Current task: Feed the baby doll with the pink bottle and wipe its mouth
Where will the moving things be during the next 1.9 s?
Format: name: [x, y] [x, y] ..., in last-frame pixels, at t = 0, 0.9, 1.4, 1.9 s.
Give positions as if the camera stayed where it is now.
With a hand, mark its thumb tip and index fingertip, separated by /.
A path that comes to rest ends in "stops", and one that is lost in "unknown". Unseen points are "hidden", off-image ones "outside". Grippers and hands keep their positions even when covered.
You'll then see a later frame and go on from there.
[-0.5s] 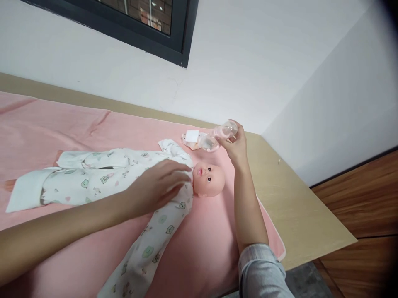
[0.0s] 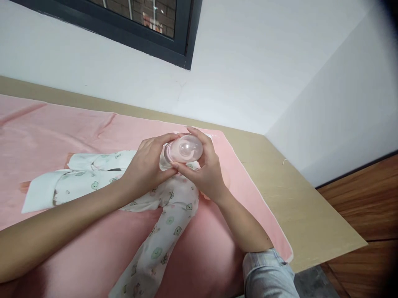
pink baby bottle: [175, 153] [129, 129] [128, 135] [125, 136]
clear bottle cap: [191, 148] [222, 155] stops
left hand: [180, 162]/[180, 139] [133, 123]/[124, 118] [134, 144]/[121, 121] [121, 139]/[107, 111]
right hand: [169, 165]/[185, 127] [217, 157]/[224, 150] unknown

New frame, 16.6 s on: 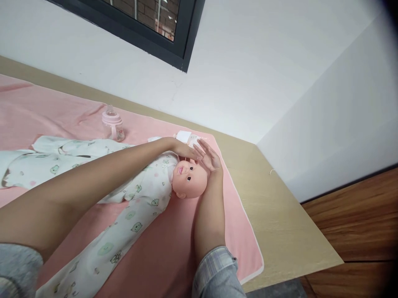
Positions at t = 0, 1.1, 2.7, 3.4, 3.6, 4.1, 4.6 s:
folded white tissue: [183, 137] [183, 137] [172, 151] [168, 163] [172, 169] [177, 174] [177, 174]
left hand: [201, 162]/[198, 166] [150, 127]/[150, 127] [167, 144]/[176, 140] [167, 159]/[168, 163] [172, 166]/[174, 169] [177, 171]/[178, 172] [174, 170]/[175, 173]
right hand: [206, 147]/[201, 141] [187, 153]/[185, 144] [186, 153]/[173, 146] [191, 144]/[184, 137] [182, 153]/[179, 150] stops

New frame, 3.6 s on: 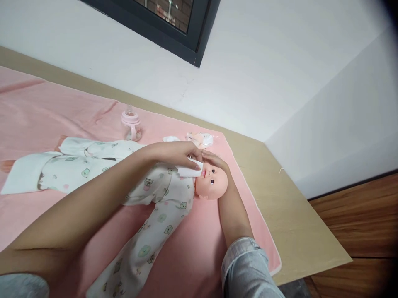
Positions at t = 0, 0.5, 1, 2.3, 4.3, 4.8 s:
left hand: [199, 169]/[199, 171] [202, 173]/[201, 174] [199, 173]/[199, 175] [201, 164]/[202, 166] [204, 163]/[202, 163] [204, 170]/[207, 165]

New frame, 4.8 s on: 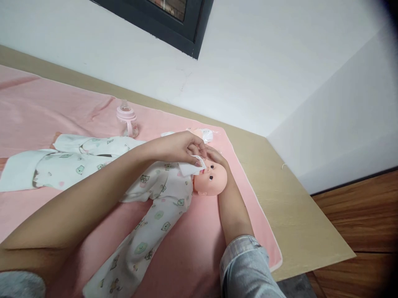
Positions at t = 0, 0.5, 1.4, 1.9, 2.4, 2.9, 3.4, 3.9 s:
folded white tissue: [192, 166] [190, 169] [185, 171] [189, 173] [191, 167] [192, 170] [191, 169] [193, 165]
left hand: [201, 166]/[204, 160] [200, 166]/[202, 166] [191, 168]/[179, 167] [197, 173]/[202, 163] [198, 165]/[203, 169] [199, 170]/[200, 171] [197, 168]/[198, 170] [197, 164]/[196, 167]

